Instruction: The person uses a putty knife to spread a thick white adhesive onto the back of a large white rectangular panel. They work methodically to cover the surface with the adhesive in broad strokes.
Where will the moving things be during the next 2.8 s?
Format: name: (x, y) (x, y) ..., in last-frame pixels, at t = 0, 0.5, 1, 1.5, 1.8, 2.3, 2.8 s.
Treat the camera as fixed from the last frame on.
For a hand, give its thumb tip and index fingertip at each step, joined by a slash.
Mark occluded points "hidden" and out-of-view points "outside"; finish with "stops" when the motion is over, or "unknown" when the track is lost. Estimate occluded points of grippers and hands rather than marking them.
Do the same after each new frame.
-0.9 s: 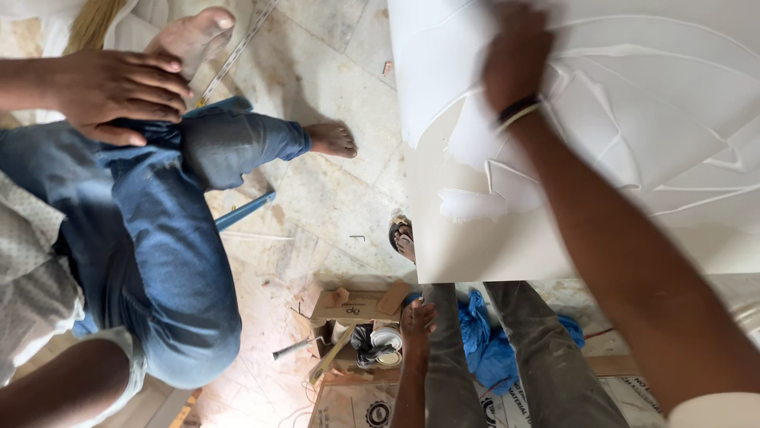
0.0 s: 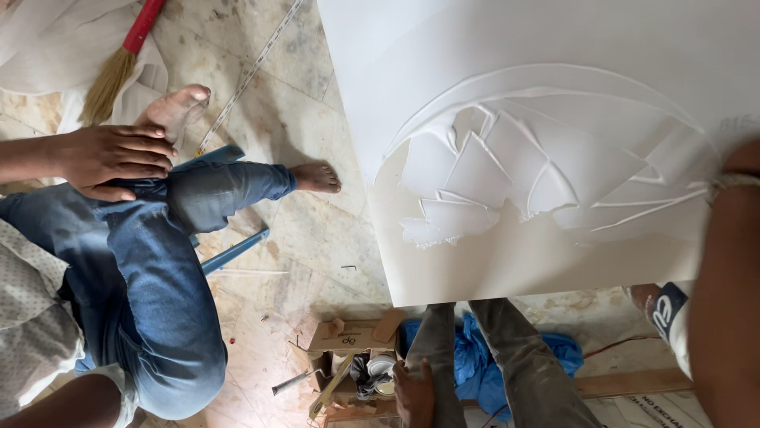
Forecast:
small flat putty knife: (366, 185) (341, 242) (522, 275) (406, 238) (348, 220) (485, 316) hidden
left hand: (427, 362)/(401, 363) (419, 356)/(394, 356) (417, 366)/(397, 361) (433, 372)/(412, 366) stops
right hand: (735, 140)/outside (377, 244)/(349, 234) (547, 287)/(532, 273) (643, 80)/(651, 66) (391, 226)/(364, 218) (521, 308)/(500, 300) (540, 119)/(528, 89)

